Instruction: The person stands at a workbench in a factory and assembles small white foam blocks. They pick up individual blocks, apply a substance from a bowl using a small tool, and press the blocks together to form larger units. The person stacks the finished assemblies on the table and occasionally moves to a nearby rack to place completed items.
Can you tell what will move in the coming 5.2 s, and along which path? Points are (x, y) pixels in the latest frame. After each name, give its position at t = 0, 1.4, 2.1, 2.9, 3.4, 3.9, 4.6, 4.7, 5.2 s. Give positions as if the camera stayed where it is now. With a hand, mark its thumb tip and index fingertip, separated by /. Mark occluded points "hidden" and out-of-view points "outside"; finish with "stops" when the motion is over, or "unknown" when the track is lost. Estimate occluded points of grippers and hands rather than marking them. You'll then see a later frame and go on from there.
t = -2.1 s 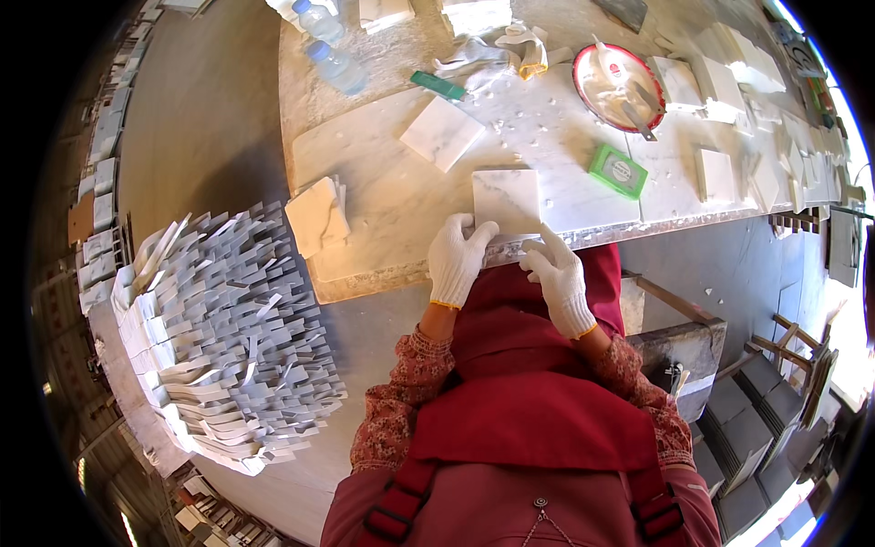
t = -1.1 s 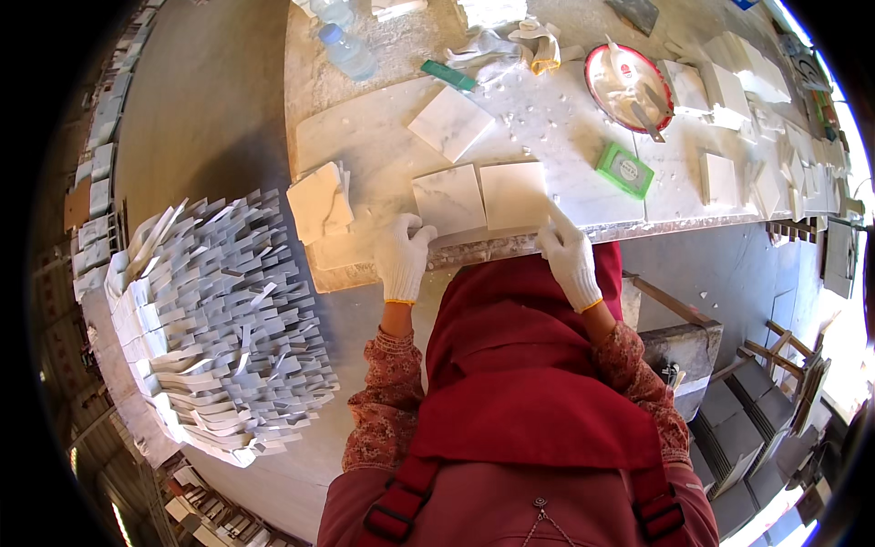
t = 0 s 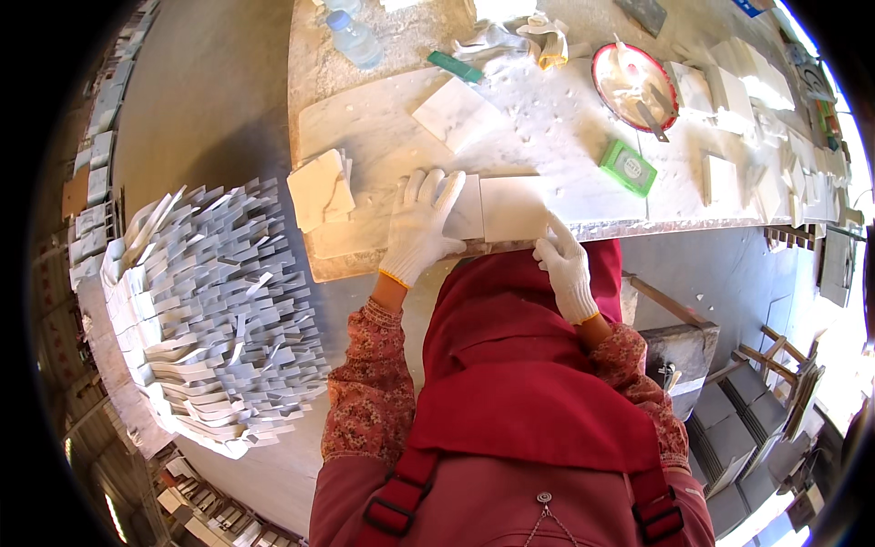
grey-veined white marble tile: (450, 208) (438, 217) (470, 201) (471, 202) (337, 179) (327, 186) hidden hidden hidden
plain white marble tile: (514, 208) (540, 198) stops
faintly veined white marble tile: (457, 115) (457, 115) (457, 115) (457, 115) (457, 115) (457, 119) (327, 156) (307, 180) (313, 188)
left hand: (460, 243)/(456, 174) (450, 250)/(436, 181) (501, 233)/(478, 180) (486, 245)/(488, 171) (352, 215)/(313, 152) (503, 132)/(464, 86) (349, 188)/(293, 132) (331, 206)/(283, 151) (547, 206)/(524, 149)
right hand: (540, 240)/(543, 214) (567, 206)/(570, 195) (587, 248)/(589, 230) (616, 275)/(617, 259) (622, 261)/(620, 245) (616, 260)/(616, 243) (612, 264)/(610, 247) (603, 257)/(600, 240) (643, 99)/(648, 96)

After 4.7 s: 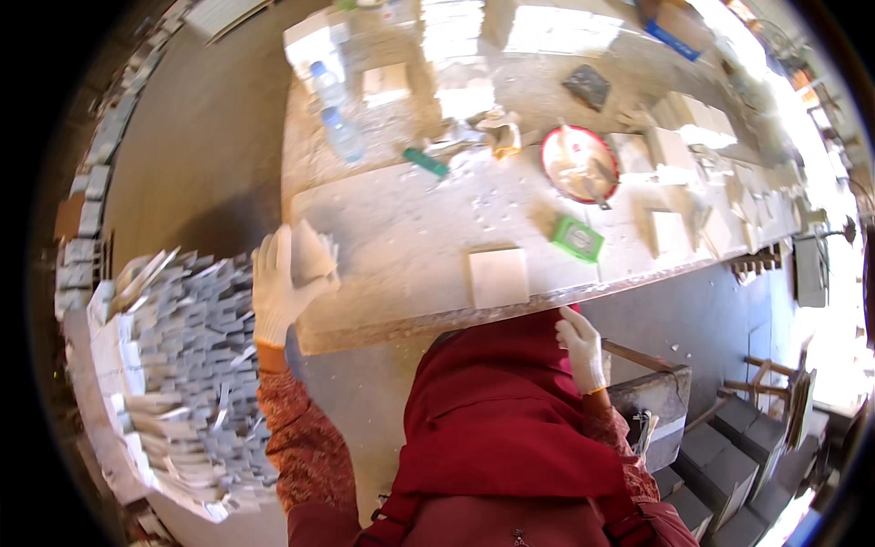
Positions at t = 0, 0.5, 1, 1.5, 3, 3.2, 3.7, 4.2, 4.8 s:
small white glue bottle: (569, 145) (569, 145) (568, 147) (475, 263) (453, 297) (456, 293) (453, 288) (455, 290) (504, 304)
flat metal scraper blade: (599, 194) (599, 194) (599, 194) (599, 194) (589, 190) (586, 190) (591, 196) (582, 227) (547, 331)
left hand: (325, 279)/(288, 226) (510, 282)/(489, 234) (493, 312)/(492, 260) (492, 271)/(476, 253) (465, 302)/(458, 293) (466, 300)/(458, 291) (465, 298)/(458, 287) (470, 298)/(462, 283) (511, 319)/(508, 304)
right hand: (564, 324)/(561, 309) (593, 177)/(598, 174) (558, 153)/(565, 161) (487, 297)/(491, 280) (605, 190)/(603, 193) (601, 186)/(600, 188) (605, 196)/(602, 199) (598, 235)/(591, 233) (565, 339)/(562, 332)

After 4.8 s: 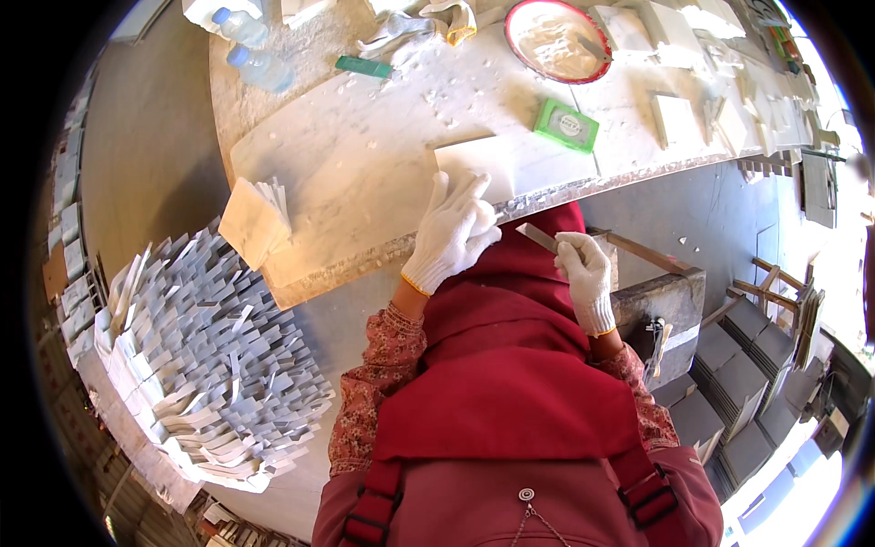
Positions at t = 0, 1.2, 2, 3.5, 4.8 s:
small white glue bottle: (479, 216) (409, 198) (453, 181) (455, 178) (454, 208)
flat metal scraper blade: (539, 238) (482, 173) (541, 221) (534, 231) hidden
left hand: (492, 229)/(486, 212) (422, 209)/(403, 188) (455, 195)/(458, 171) (452, 187)/(461, 170) (470, 208)/(460, 204)
right hand: (562, 245)/(557, 236) (509, 176)/(510, 171) (562, 224)/(559, 224) (555, 238)/(553, 235) (497, 162)/(492, 153)

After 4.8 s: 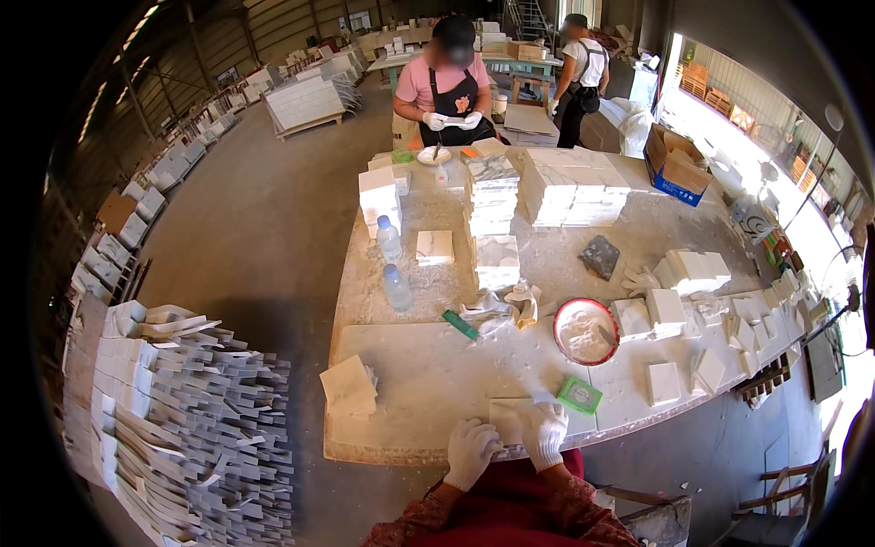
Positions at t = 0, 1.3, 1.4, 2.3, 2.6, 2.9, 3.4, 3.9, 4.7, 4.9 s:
small white glue bottle: (489, 440) (493, 444) (493, 444) (416, 427) (392, 423) (404, 416) (501, 443) (474, 465) (458, 429) (457, 422)
flat metal scraper blade: hidden hidden hidden (449, 412) (500, 404) (461, 457) (557, 458) (592, 357) (574, 381) (542, 422)
left hand: (501, 443)/(495, 438) (501, 442)/(494, 437) (502, 442)/(495, 437) (434, 419)/(422, 408) (410, 422)/(397, 411) (412, 424)/(408, 414) (508, 458)/(501, 445) (484, 475)/(482, 462) (469, 435)/(462, 419) (474, 431)/(459, 412)
right hand: (526, 416)/(525, 410) (520, 429)/(516, 414) (521, 430)/(515, 415) (466, 421)/(469, 416) (506, 416)/(509, 413) (476, 468)/(473, 470) (572, 465)/(568, 461) (607, 358)/(604, 360) (592, 386)/(585, 386) (563, 425)/(556, 425)

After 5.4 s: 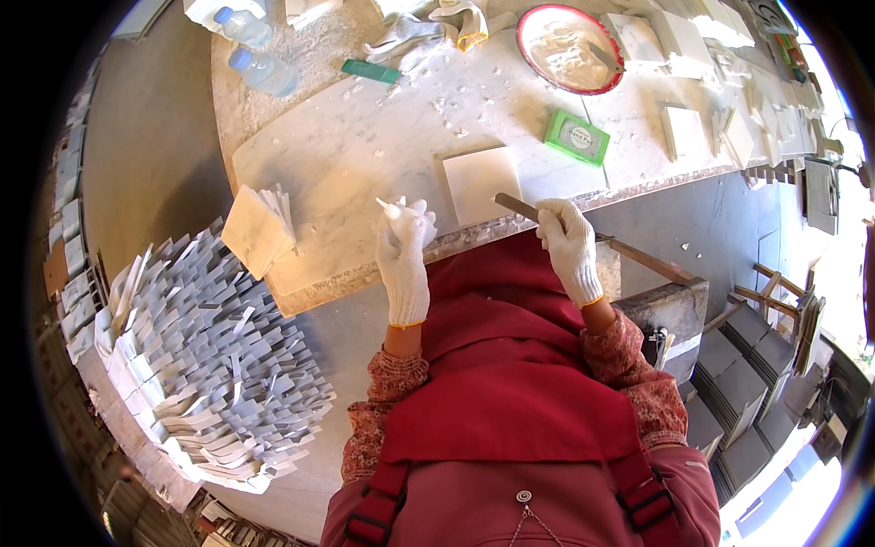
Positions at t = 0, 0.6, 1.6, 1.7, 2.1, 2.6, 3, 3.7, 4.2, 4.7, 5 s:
small white glue bottle: (392, 212) (406, 210) (465, 192) stops
flat metal scraper blade: (517, 206) (514, 179) (561, 235) (557, 245) (551, 241) stops
left hand: (415, 220)/(402, 200) (428, 217)/(410, 196) (461, 206)/(467, 183) (459, 204)/(467, 182) (455, 203)/(466, 183) (458, 202)/(469, 181) stops
right hand: (543, 215)/(536, 209) (542, 188)/(537, 181) (583, 238)/(576, 240) (580, 248)/(573, 250) (573, 249)/(568, 249) stops

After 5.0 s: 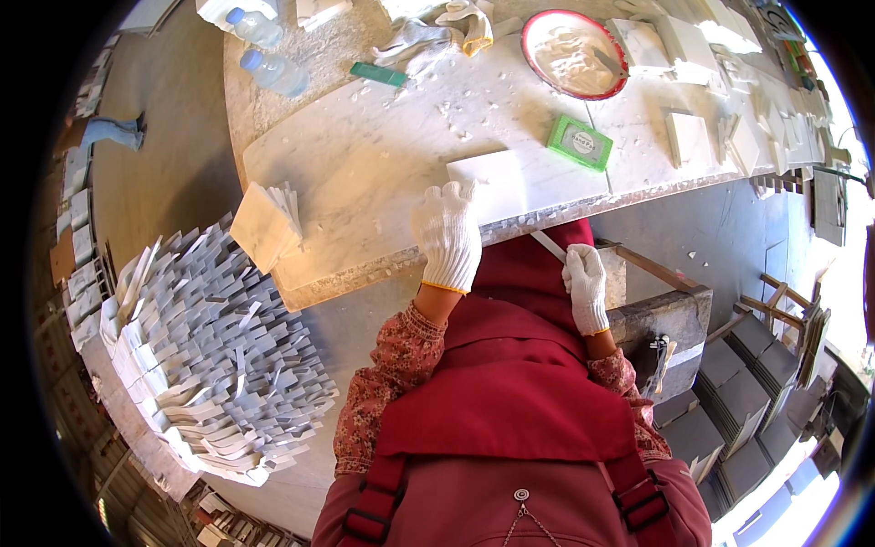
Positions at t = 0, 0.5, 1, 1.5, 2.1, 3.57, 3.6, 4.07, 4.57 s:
small white glue bottle: (469, 191) (469, 191) (469, 191) (460, 198) (468, 234) (417, 215) (413, 221) (395, 200) hidden
flat metal scraper blade: (550, 246) (550, 246) (551, 244) (552, 242) hidden (485, 162) (479, 165) (450, 190) (487, 160)
left hand: (466, 202)/(472, 187) (467, 201)/(473, 186) (468, 200)/(471, 186) (459, 213)/(455, 184) (477, 223)/(463, 220) (431, 210)/(417, 207) (425, 213)/(410, 208) (418, 208)/(384, 184) (482, 207)/(444, 166)

